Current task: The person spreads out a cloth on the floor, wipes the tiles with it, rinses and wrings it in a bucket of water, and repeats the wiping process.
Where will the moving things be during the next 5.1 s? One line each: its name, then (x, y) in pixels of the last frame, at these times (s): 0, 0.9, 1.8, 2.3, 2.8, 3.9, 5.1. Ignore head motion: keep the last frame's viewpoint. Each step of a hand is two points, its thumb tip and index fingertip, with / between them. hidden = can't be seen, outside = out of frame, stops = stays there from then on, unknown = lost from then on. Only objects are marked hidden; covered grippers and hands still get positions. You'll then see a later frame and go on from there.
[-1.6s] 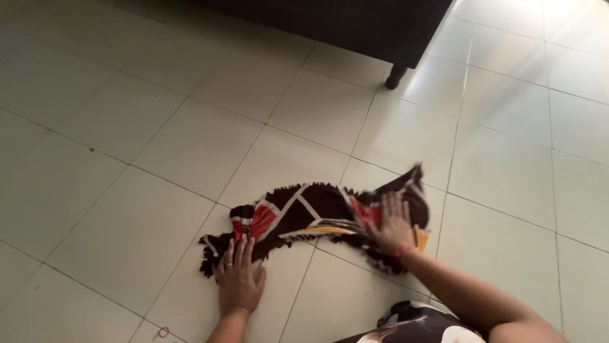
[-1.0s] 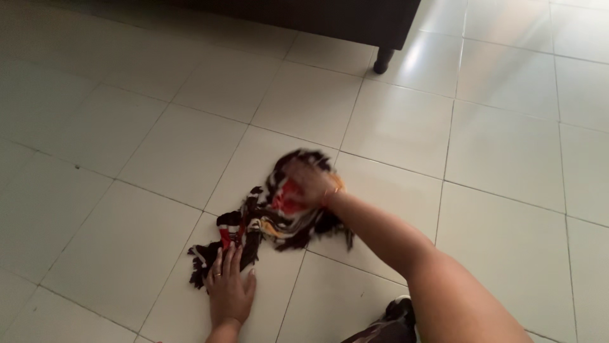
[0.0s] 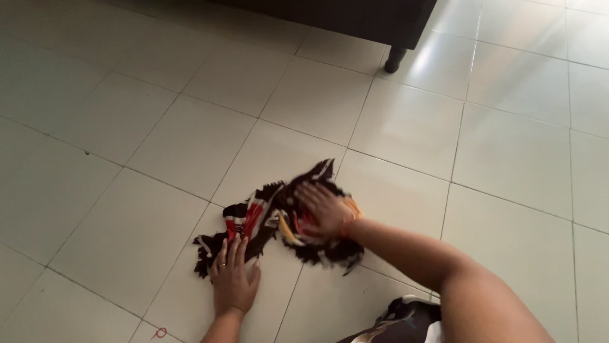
dark patterned cloth: (284, 217) (290, 219) (316, 207) (279, 217) (298, 188) (325, 228) (270, 250)
left hand: (257, 263)/(244, 237) (259, 264)/(244, 237) (260, 264)/(244, 237) (261, 261)/(245, 237) (269, 263)/(242, 230) (325, 220)/(312, 189) (257, 274)/(225, 248)
right hand: (300, 227)/(298, 191) (315, 243)/(320, 204) (377, 192)/(405, 171) (293, 231)/(290, 192) (336, 157)/(349, 129) (354, 259)/(343, 216) (278, 257)/(302, 216)

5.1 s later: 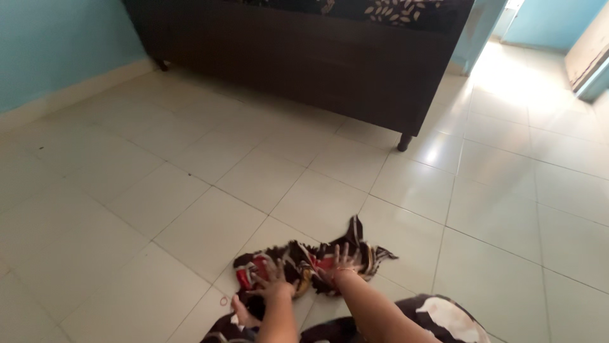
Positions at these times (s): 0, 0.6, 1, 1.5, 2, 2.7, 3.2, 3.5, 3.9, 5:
dark patterned cloth: (309, 264) (340, 309) (326, 238) (314, 248) (307, 252) (268, 245) (338, 259) (312, 262) (242, 261) (322, 241)
left hand: (297, 282)/(276, 258) (318, 319)/(316, 311) (283, 248)/(276, 239) (298, 281)/(287, 274) (302, 259)/(290, 252) (275, 246)/(259, 255) (327, 285)/(318, 286) (314, 261)/(304, 267) (252, 244)/(241, 264) (300, 240)/(291, 244)
right hand: (316, 269)/(336, 243) (358, 312)/(356, 302) (362, 226)/(364, 202) (366, 253)/(369, 241) (320, 249)/(331, 228) (273, 236)/(280, 213) (359, 238)/(384, 227) (313, 246)/(327, 227) (243, 273)/(236, 253) (334, 229)/(348, 212)

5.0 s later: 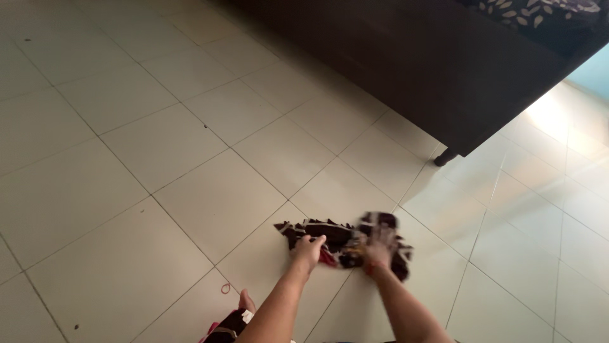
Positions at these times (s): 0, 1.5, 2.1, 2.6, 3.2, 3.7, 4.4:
dark patterned cloth: (344, 243) (347, 255) (290, 249) (337, 244) (296, 251) (318, 253) (308, 302)
left hand: (323, 238)/(309, 236) (332, 262)/(315, 248) (313, 252)/(286, 240) (320, 260)/(302, 248) (302, 252)/(283, 238) (307, 267)/(293, 241) (311, 301)/(303, 283)
right hand: (360, 233)/(379, 217) (370, 249)/(396, 245) (288, 266)/(289, 237) (371, 237)/(396, 232) (289, 263)/(298, 237) (326, 246)/(351, 229) (309, 307)/(305, 281)

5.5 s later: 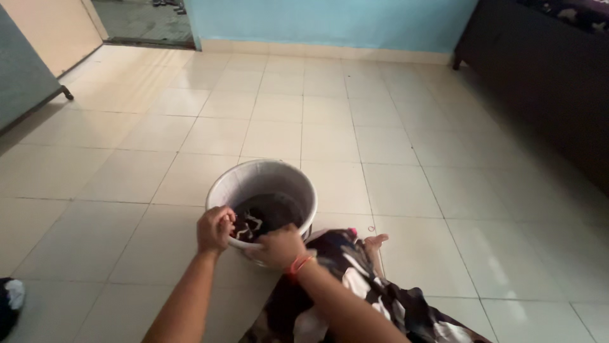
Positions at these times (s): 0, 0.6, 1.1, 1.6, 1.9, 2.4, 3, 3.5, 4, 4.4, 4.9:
dark patterned cloth: (245, 225) (247, 220) (226, 234) (188, 273) (207, 256) (206, 278) (194, 245) (170, 208) (210, 248) (212, 251) (202, 263)
grey plastic bucket: (262, 210) (264, 212) (242, 216) (206, 244) (205, 237) (204, 243) (201, 250) (200, 246) (203, 244) (204, 246) (200, 248)
left hand: (227, 213)/(230, 218) (227, 218)/(231, 215) (208, 264)/(213, 252) (196, 308)/(188, 289) (204, 265)/(199, 262) (227, 279)/(224, 277) (195, 217)/(192, 213) (158, 150)/(155, 141) (227, 255)/(228, 251) (226, 224)/(225, 211) (218, 277)/(216, 271)
right hand: (247, 257)/(264, 251) (252, 247)/(257, 246) (238, 272)/(238, 261) (224, 293)/(229, 278) (231, 285)/(232, 273) (233, 288)/(235, 279) (226, 297)/(227, 285) (224, 292)/(229, 284) (233, 291)/(237, 281) (233, 292)/(236, 283) (229, 293)/(233, 285)

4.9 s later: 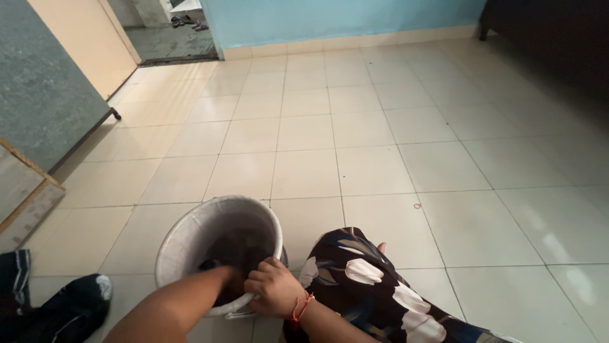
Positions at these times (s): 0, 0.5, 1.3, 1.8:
dark patterned cloth: (228, 272) (224, 267) (217, 243) (239, 235)
left hand: (245, 285)/(242, 279) (238, 244)/(239, 243) (188, 227)/(197, 211) (231, 242)/(239, 241)
right hand: (251, 301)/(254, 292) (246, 305)/(254, 287) (239, 242)/(242, 233) (255, 220)/(250, 210)

